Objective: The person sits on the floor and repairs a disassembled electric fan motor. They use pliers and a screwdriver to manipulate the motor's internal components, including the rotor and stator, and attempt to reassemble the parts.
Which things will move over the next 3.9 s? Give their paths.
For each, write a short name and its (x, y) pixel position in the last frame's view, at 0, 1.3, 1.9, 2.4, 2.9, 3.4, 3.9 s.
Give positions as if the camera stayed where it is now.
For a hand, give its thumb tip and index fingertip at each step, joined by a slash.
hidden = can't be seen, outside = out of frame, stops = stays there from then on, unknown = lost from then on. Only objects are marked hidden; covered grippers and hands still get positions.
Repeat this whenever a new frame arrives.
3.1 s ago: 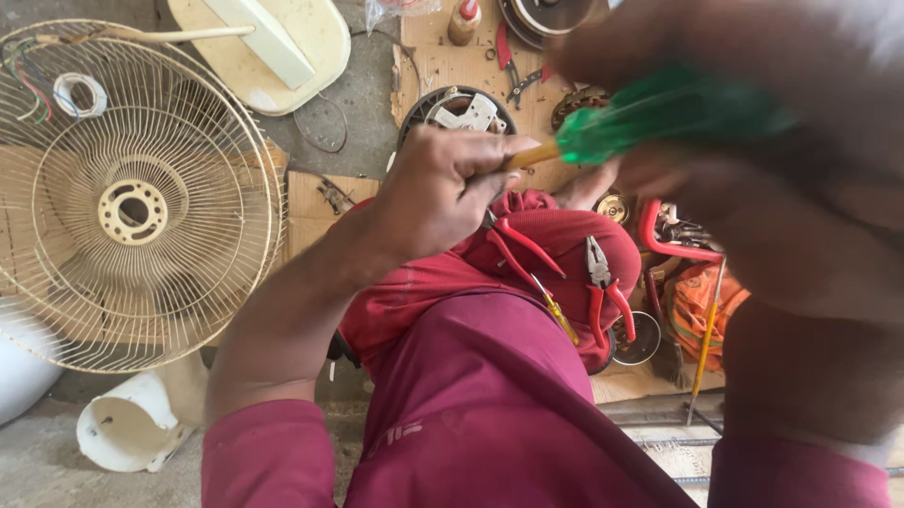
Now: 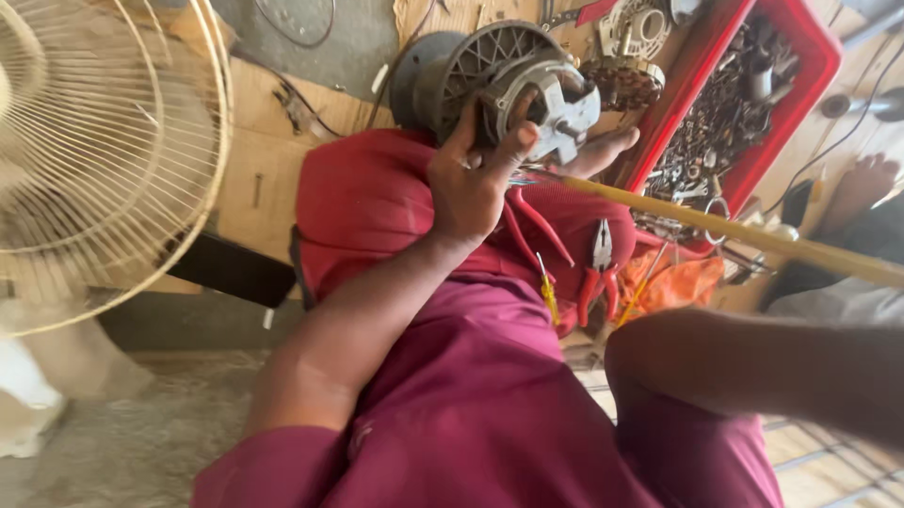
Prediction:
green-handled screwdriver with yellow shaft: (734, 230) (770, 298) outside (786, 177) (761, 179) (773, 179) (493, 155)
fan motor with metal bracket and round black housing: (525, 102) (517, 153) (507, 141) (538, 139) (522, 140) (545, 137) hidden
left hand: (522, 142)/(498, 105) (504, 162)/(552, 103) (522, 188)/(472, 98) (610, 199)/(611, 172) (601, 201)/(600, 176) (604, 194)/(611, 166) (614, 209)/(619, 185)

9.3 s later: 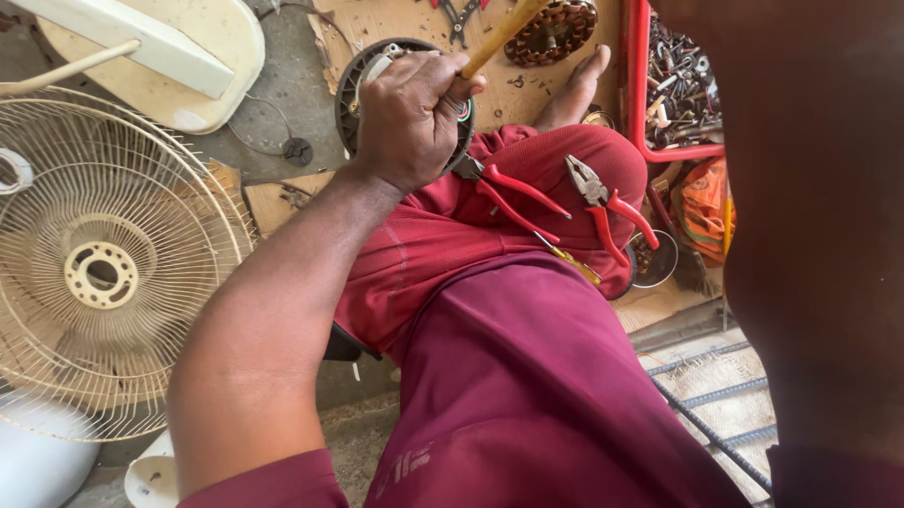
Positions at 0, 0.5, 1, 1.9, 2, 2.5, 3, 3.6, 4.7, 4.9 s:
green-handled screwdriver with yellow shaft: (511, 25) (509, 11) outside outside outside outside outside outside outside outside
fan motor with metal bracket and round black housing: (395, 99) (384, 88) (415, 102) (423, 92) (415, 87) (411, 95) (415, 105) (417, 113) (418, 130) (418, 130)
left hand: (481, 75)/(471, 57) (478, 57)/(461, 41) (468, 72)/outside (465, 148)/(359, 52) (466, 101)/(352, 34) (427, 144)/(415, 9) (428, 96)/(422, 79) (455, 96)/(440, 57) (468, 50)/(473, 15) (468, 52)/(471, 18)

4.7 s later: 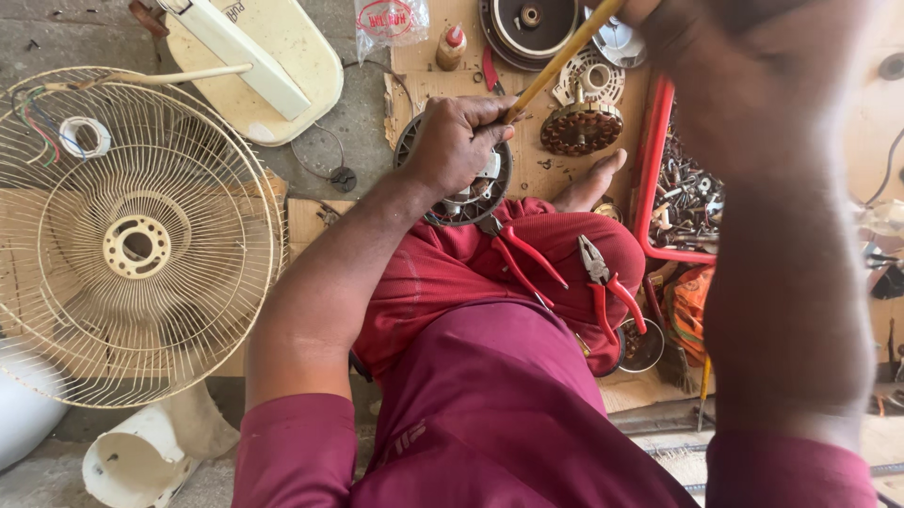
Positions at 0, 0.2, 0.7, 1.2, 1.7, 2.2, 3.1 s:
green-handled screwdriver with yellow shaft: (576, 44) (578, 46) (561, 57) (570, 38) (563, 33) (600, 8) (578, 27)
fan motor with metal bracket and round black housing: (458, 172) (458, 172) (458, 172) (458, 172) (458, 172) (474, 180) (472, 168)
left hand: (513, 127)/(522, 103) (512, 128)/(520, 104) (561, 119)/(534, 72) (553, 101)/(553, 84) (551, 82)/(551, 57) (533, 137)/(527, 113) (516, 125)/(510, 120)
right hand: (639, 7)/(628, 10) (602, 30)/(597, 17) (569, 30)/(576, 37) (571, 46)/(577, 46) (553, 16)/(581, 14) outside outside

